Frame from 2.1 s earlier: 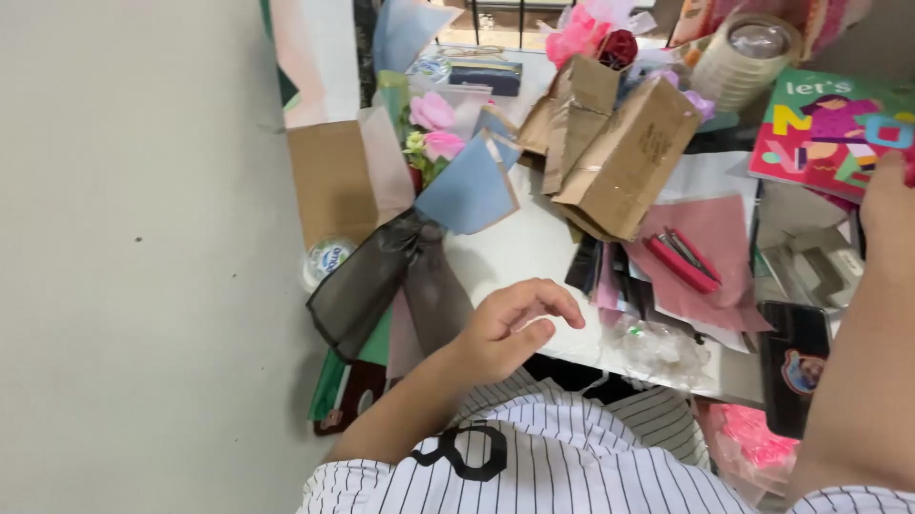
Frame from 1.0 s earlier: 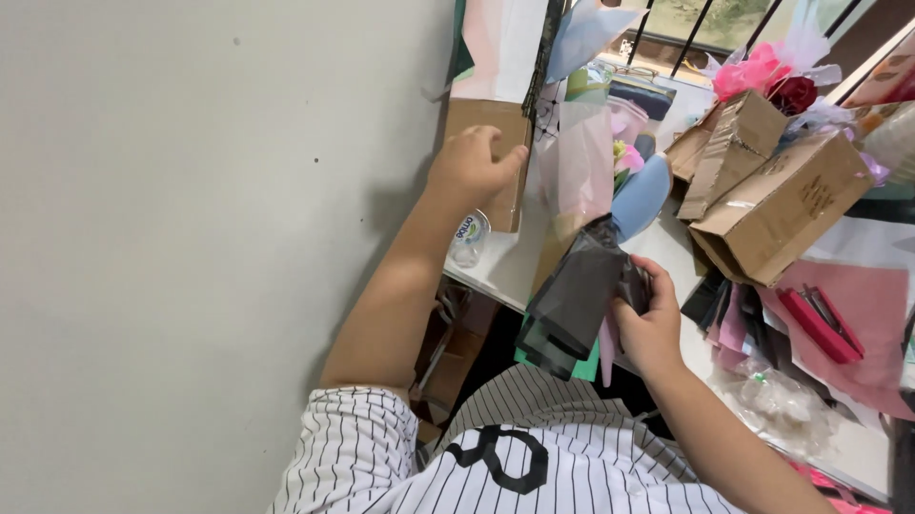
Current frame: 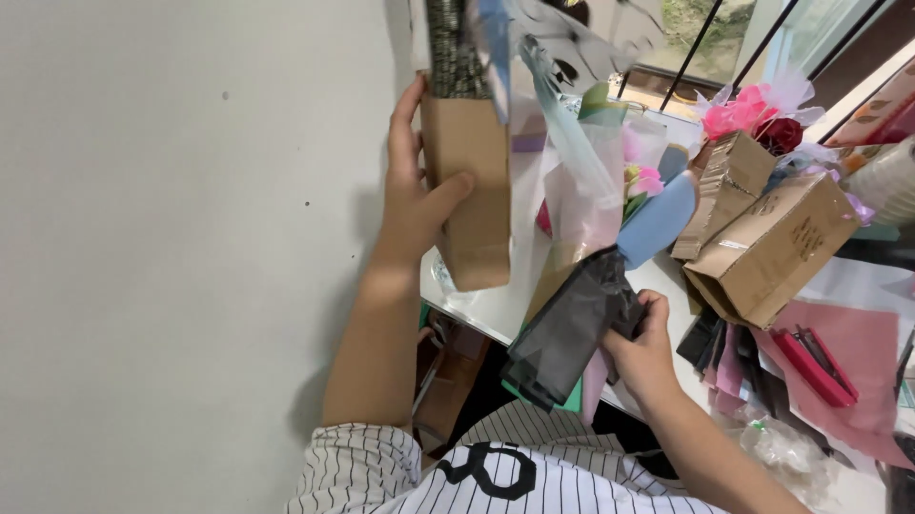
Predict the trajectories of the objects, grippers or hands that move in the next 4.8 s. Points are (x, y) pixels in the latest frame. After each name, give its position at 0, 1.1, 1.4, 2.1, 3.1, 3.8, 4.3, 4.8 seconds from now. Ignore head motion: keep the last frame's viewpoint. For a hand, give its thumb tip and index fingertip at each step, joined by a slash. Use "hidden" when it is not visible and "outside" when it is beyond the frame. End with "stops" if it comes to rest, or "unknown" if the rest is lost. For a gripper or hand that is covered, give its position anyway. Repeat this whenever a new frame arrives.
pink flower bouquet with black bow: (603, 254) (525, 139) (527, 139) (526, 176) stops
red rose bouquet on cardboard base: (465, 100) (419, 180) (413, 173) (725, 296) (721, 363) (719, 354) stops
heart-patterned wrapping sheet: (572, 50) (317, 268) (294, 250) (593, 292) (605, 314) (616, 315) (619, 331) (611, 340)
folded pale blue wrapping piece: (575, 143) (409, 351) (399, 340) (615, 404) (619, 404) (619, 395) (618, 396) (635, 414)
left hand: (466, 177)/(421, 82) (415, 304)/(413, 272) (462, 291)/(469, 267) (606, 372)/(612, 391) (586, 359)/(581, 331) (605, 357)/(614, 360) (603, 359)/(611, 363) (582, 339)/(592, 345)
right hand: (603, 330)/(636, 309) (521, 197)/(551, 164) (501, 206)/(549, 160) (730, 326)/(732, 288) (700, 404)/(739, 364) (662, 405)/(670, 382) (661, 397)/(663, 391) (680, 398)/(682, 404)

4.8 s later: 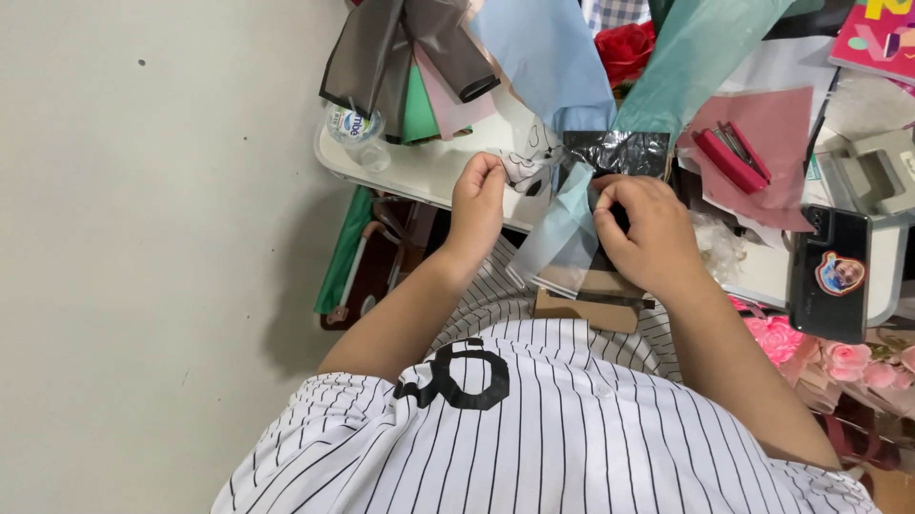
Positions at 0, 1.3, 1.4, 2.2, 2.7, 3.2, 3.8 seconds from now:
red rose bouquet on cardboard base: (618, 136) (623, 118) (625, 115) (669, 132) (669, 109) (681, 80) (687, 81)
heart-patterned wrapping sheet: (526, 164) (648, 178) (622, 175) (707, 220) (692, 173) (702, 153) (700, 152)
folded pale blue wrapping piece: (559, 236) (584, 187) (583, 195) (580, 241) (575, 224) (587, 193) (588, 181)
left hand: (498, 171)/(508, 174) (592, 255)/(611, 260) (598, 253)/(611, 253) (583, 229)/(571, 147) (450, 150)/(414, 119) (378, 142)/(312, 106) (399, 155)/(355, 89)
right hand: (600, 209)/(602, 214) (715, 190)/(665, 224) (706, 227)/(651, 202) (680, 245)/(688, 232) (674, 214)/(681, 203) (674, 200)/(688, 179) (670, 194)/(685, 165)

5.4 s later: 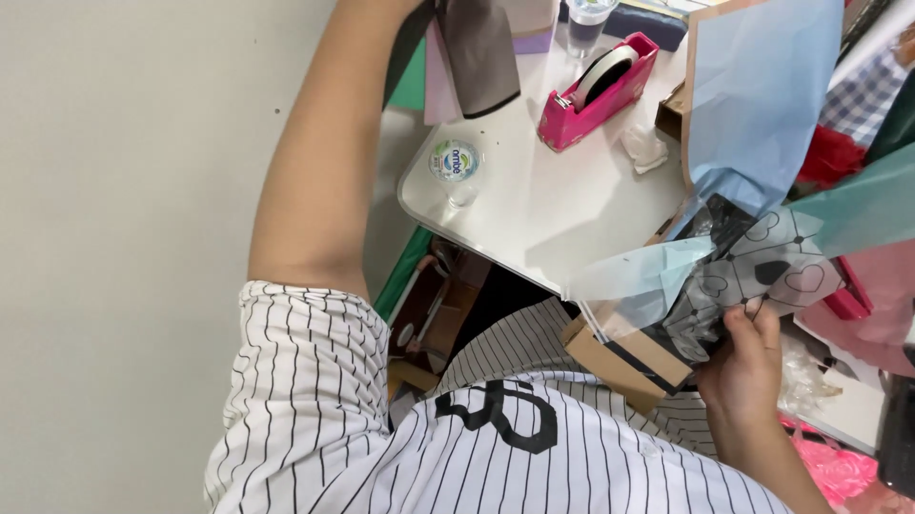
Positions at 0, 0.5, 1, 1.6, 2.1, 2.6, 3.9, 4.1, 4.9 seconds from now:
red rose bouquet on cardboard base: (751, 207) (712, 174) (705, 174) (726, 172) (707, 168) (697, 176) (645, 144) stops
heart-patterned wrapping sheet: (758, 274) (717, 241) (712, 236) (732, 231) (724, 227) (721, 233) (804, 233) (809, 242) (784, 294)
small sealed water cup: (455, 167) (455, 167) (455, 167) (475, 118) (535, 29) hidden (522, 59) stops
folded pale blue wrapping piece: (636, 281) (598, 261) (599, 259) (617, 256) (602, 257) (595, 260) (588, 204) (583, 205) (567, 204)
right hand: (729, 311)/(738, 307) (702, 281)/(714, 272) (695, 275)/(704, 272) (711, 265)/(714, 260) (707, 271)/(707, 259) (703, 272)/(707, 271) (766, 266)/(770, 267) (767, 277)/(771, 273) (780, 295)/(782, 324)

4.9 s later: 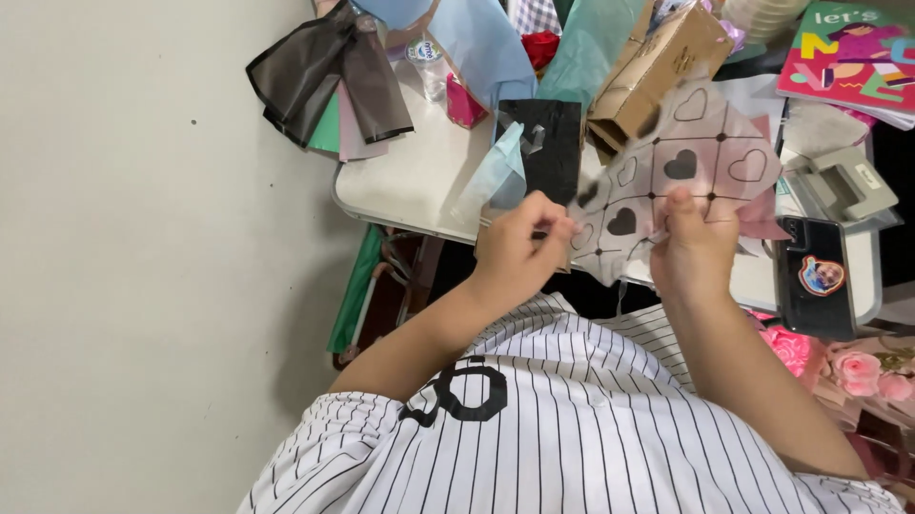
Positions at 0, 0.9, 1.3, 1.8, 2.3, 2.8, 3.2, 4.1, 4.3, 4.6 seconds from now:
heart-patterned wrapping sheet: (669, 178) (599, 241) (618, 216) (768, 65) (726, 164) (720, 143) stops
pink stapler: (712, 179) (712, 179) (712, 179) (721, 188) (825, 130) (718, 175) stops
crumpled wad of clear tape: (699, 250) (699, 250) (699, 250) (699, 250) (699, 250) (699, 250) (705, 272) (679, 264) (671, 265) (682, 250)
left hand: (571, 222)/(566, 232) (558, 248)/(575, 223) (574, 233)/(573, 171) (717, 109)/(705, 65) (696, 191)/(686, 164) (710, 203)/(731, 179) (697, 254)/(716, 253) (629, 278)/(644, 271) (629, 284)/(644, 267) (658, 273)/(654, 243)
right hand: (668, 183)/(679, 209) (636, 221)/(626, 243) (695, 204)/(678, 216) (715, 194)/(728, 177) (812, 166)/(833, 144) (716, 197)/(725, 186) (715, 203)/(726, 185) stops

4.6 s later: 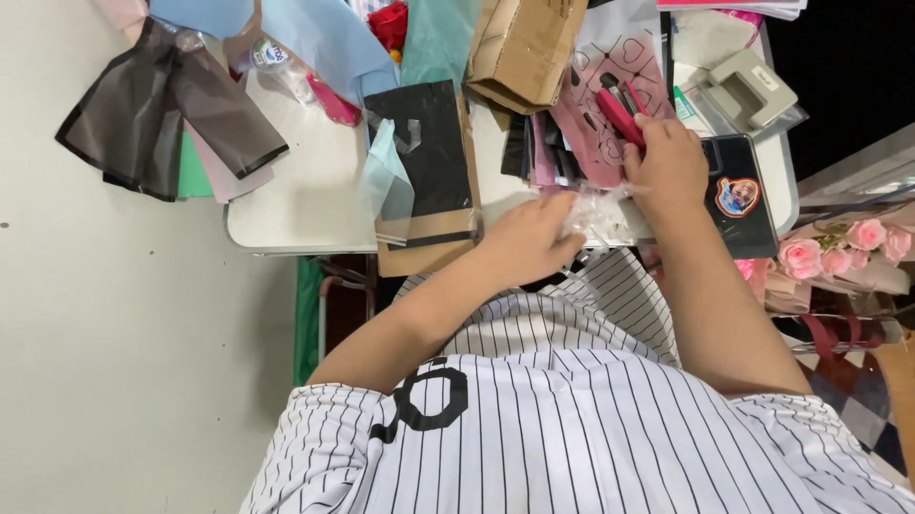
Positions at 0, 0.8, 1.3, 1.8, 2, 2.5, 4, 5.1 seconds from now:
crumpled wad of clear tape: (598, 217) (624, 222) (621, 233) (520, 225) (477, 227) (407, 196) (388, 226) (292, 211)
left hand: (581, 247)/(570, 215) (597, 241)/(607, 206) (613, 251)/(596, 228) (508, 204)/(514, 201) (478, 214)/(459, 212) (370, 163)/(378, 164) (393, 225)/(371, 174) (326, 221)/(270, 195)
right hand: (631, 145)/(640, 119) (628, 148)/(638, 122) (628, 147)/(642, 120) (616, 145)/(630, 117) (613, 159)/(636, 118) (530, 212)/(536, 157) (441, 289)/(414, 228) (462, 228)/(453, 208)

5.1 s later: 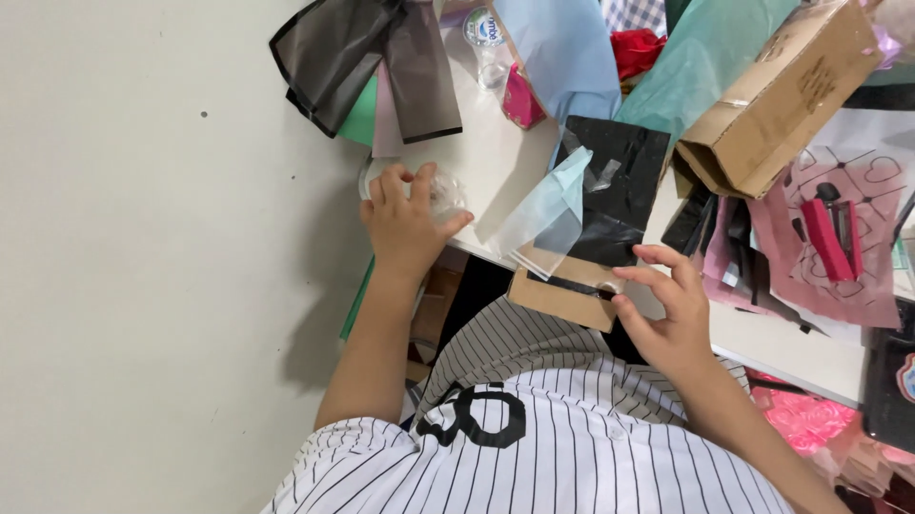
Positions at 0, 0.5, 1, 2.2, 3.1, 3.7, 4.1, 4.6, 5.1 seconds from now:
crumpled wad of clear tape: (440, 194) (443, 169) stops
folded pale blue wrapping piece: (546, 211) (546, 211) (571, 190) (569, 196) (586, 221) (576, 261) stops
strip of clear tape: hidden (606, 171) hidden (607, 169) (630, 149) (631, 149) (593, 141) (536, 130) (561, 120)
left hand: (465, 215)/(430, 172) (527, 217)/(514, 176) (583, 240)/(585, 187) (563, 237)/(575, 193) (606, 243)/(606, 198) (588, 163)/(574, 135) (567, 144)/(565, 142) (550, 133)/(556, 134) (572, 153)/(569, 141)
right hand: (616, 290)/(618, 269) (609, 241)/(615, 211) (605, 196)/(613, 197) (629, 163)/(636, 168) (658, 146)/(651, 154) (658, 147)/(636, 147) (628, 164)/(608, 150) (601, 155)/(597, 140) (586, 150)/(585, 144)

